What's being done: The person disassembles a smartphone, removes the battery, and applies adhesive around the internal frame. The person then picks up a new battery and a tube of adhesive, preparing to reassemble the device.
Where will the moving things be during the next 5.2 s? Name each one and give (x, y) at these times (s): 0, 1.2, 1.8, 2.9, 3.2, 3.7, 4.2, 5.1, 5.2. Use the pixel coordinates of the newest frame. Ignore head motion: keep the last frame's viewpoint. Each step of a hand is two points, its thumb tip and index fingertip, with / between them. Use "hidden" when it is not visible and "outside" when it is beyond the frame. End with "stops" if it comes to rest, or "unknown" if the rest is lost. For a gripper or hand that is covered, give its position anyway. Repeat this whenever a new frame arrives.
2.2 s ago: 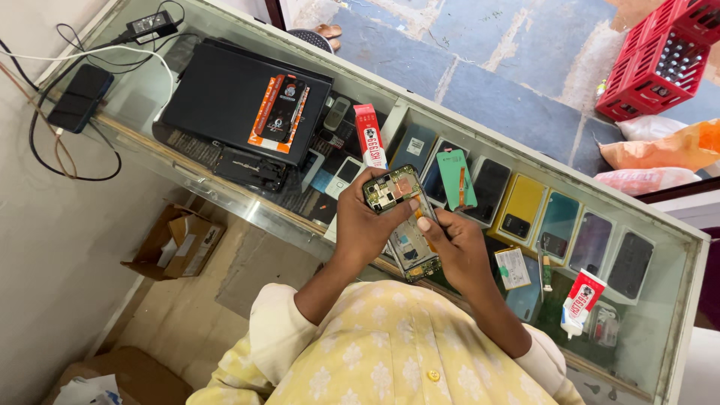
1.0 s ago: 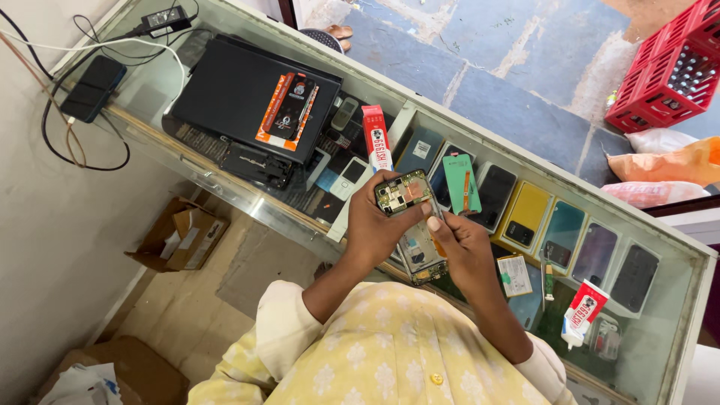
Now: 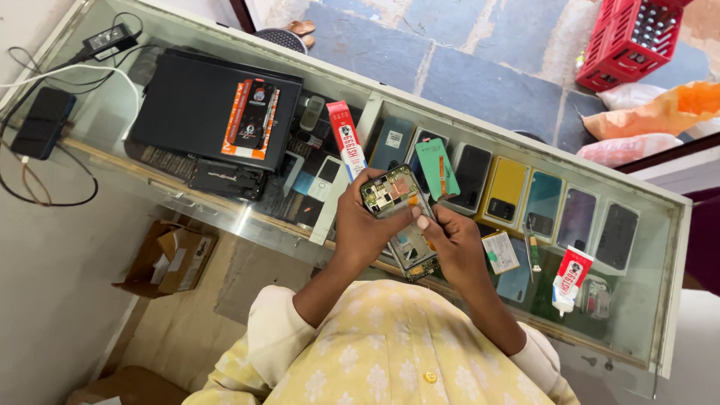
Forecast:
left hand: (416, 211)/(395, 183) (404, 203)/(384, 185) (417, 197)/(397, 173) (428, 196)/(408, 171) (422, 193)/(403, 168) (419, 193)/(402, 167) (419, 190)/(401, 166) (422, 196)/(405, 175) (422, 199)/(405, 173)
right hand: (420, 217)/(422, 234) (410, 221)/(413, 236) (430, 230)/(424, 234) (436, 222)/(427, 227) (453, 225)/(437, 216) (435, 235)/(426, 214) (437, 235)/(428, 212) (432, 226)/(425, 227) (431, 226)/(426, 228)

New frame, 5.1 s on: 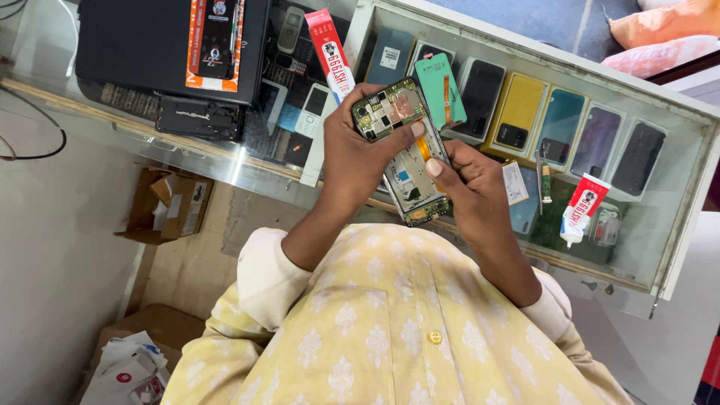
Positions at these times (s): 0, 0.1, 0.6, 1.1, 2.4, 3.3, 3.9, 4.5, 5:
opened smartphone frame with circuit board: (405, 153) (407, 154) (393, 166) (401, 154) (379, 148) (352, 157) (343, 160) (334, 160) (331, 157)
left hand: (420, 127)/(400, 101) (421, 131)/(400, 99) (409, 161)/(393, 131) (395, 137)/(384, 117) (375, 133)/(361, 118) (326, 133)/(342, 101) (313, 136)/(333, 103) (303, 136)/(330, 103) (291, 117)/(339, 101)
right hand: (433, 164)/(425, 164) (432, 163)/(426, 165) (415, 168)/(418, 185) (420, 158)/(422, 174) (449, 110)/(458, 103) (422, 110)/(477, 70) (421, 105)/(475, 74) (413, 110)/(457, 59) (417, 98)/(424, 74)

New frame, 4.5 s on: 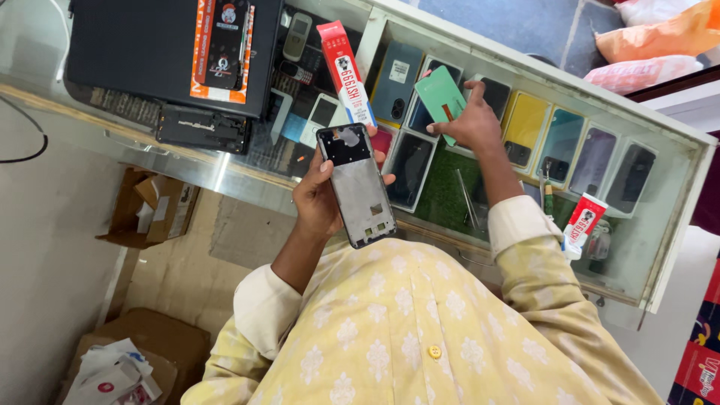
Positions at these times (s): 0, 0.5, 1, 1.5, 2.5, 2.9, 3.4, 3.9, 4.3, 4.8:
opened smartphone frame with circuit board: (357, 186) (352, 182) (362, 174) (394, 169) (389, 167) (393, 172) (424, 187) (420, 190) (404, 192) (399, 196)
replacement screen with green backing: (443, 105) (441, 110) (503, 123) (548, 156) (558, 217) (557, 224) (545, 209) (489, 197) (420, 198) (408, 199)
left hand: (327, 163)/(352, 127) (312, 141)/(361, 125) (313, 128)/(374, 113) (346, 132)/(395, 112) (341, 162)/(359, 132) (352, 180)/(364, 139) (404, 206)/(402, 173) (395, 213)/(401, 174) (365, 208)/(390, 167) (349, 204)/(388, 172)
right hand: (424, 127)/(470, 78) (432, 118)/(437, 92) (541, 138)/(501, 118) (573, 184)/(530, 160) (505, 254)/(529, 197) (505, 260)/(539, 196) (485, 250)/(520, 186) (433, 246)/(496, 176) (406, 243)/(435, 186) (397, 254)/(423, 193)

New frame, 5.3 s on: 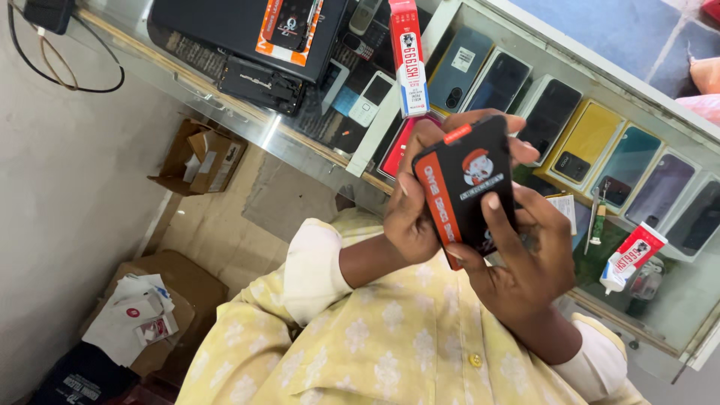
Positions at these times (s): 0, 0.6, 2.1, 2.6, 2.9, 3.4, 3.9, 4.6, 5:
opened smartphone frame with circuit board: (467, 189) (478, 212) (506, 155) (508, 155) (504, 150) (505, 166) (505, 174) (492, 193) (517, 250)
replacement screen with green backing: (467, 189) (476, 213) (499, 158) (502, 157) (498, 153) (500, 170) (503, 174) (491, 189) (518, 248)
left hand: (397, 177)/(463, 155) (478, 200)/(474, 178) (448, 116)/(467, 89) (453, 123)/(468, 110) (444, 128)/(460, 111) (467, 145)/(510, 94) (481, 181)/(486, 155) (483, 201)/(485, 154) (504, 254)/(519, 208)
right hand: (446, 242)/(489, 196) (490, 249)/(506, 234) (555, 226)/(593, 188) (546, 204)/(588, 167) (548, 200)/(594, 188) (534, 238)/(542, 252) (509, 262)/(501, 258) (477, 284)/(484, 288) (565, 247)/(595, 203)

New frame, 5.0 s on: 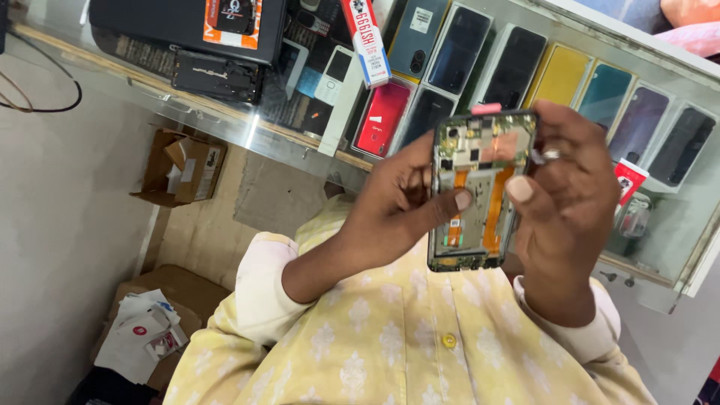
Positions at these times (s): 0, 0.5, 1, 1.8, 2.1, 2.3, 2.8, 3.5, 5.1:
opened smartphone frame with circuit board: (478, 191) (476, 209) (463, 204) (450, 168) (418, 144) (426, 134) (440, 104) (447, 97) (485, 115)
replacement screen with green backing: (478, 189) (477, 207) (464, 202) (451, 164) (421, 140) (430, 129) (442, 101) (446, 95) (358, 93)
left hand: (467, 198)/(477, 149) (467, 210)/(482, 170) (442, 152)/(467, 168) (438, 121)/(454, 121) (408, 98)/(423, 95) (417, 85)/(433, 79) (415, 73)/(423, 52) (376, 62)/(457, 43) (367, 55)/(358, 52)
right hand: (520, 176)/(546, 127) (501, 176)/(509, 149) (483, 176)/(495, 149) (470, 124)/(476, 99) (584, 194)/(598, 164) (589, 320)/(651, 258) (445, 135)/(516, 55) (432, 143)/(491, 71) (469, 146)/(517, 102)

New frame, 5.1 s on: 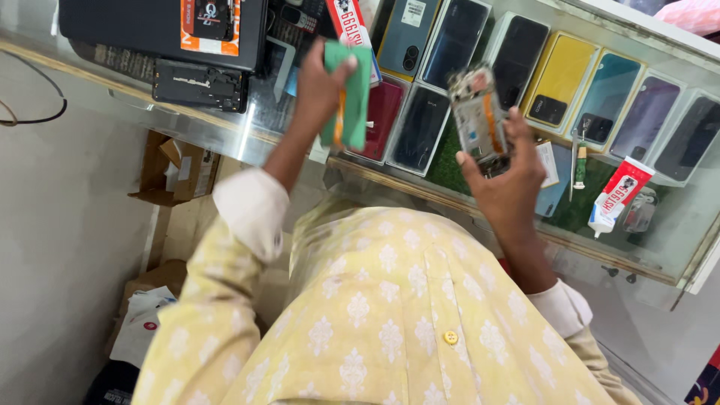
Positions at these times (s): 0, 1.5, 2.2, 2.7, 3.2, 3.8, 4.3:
opened smartphone frame with circuit board: (480, 121) (429, 147) (433, 148) (431, 147) (457, 161) (467, 192) (439, 184)
replacement screen with green backing: (347, 97) (358, 38) stops
red and white adhesive tube: (618, 196) (618, 196) (590, 176) (489, 163) (562, 159) (556, 177) (542, 168)
right hand: (463, 155)/(514, 109) (571, 179)/(604, 172) (584, 166)/(577, 159) (484, 151)/(460, 152) (556, 149)/(523, 142) (554, 165)/(522, 179) (542, 160)/(501, 150)

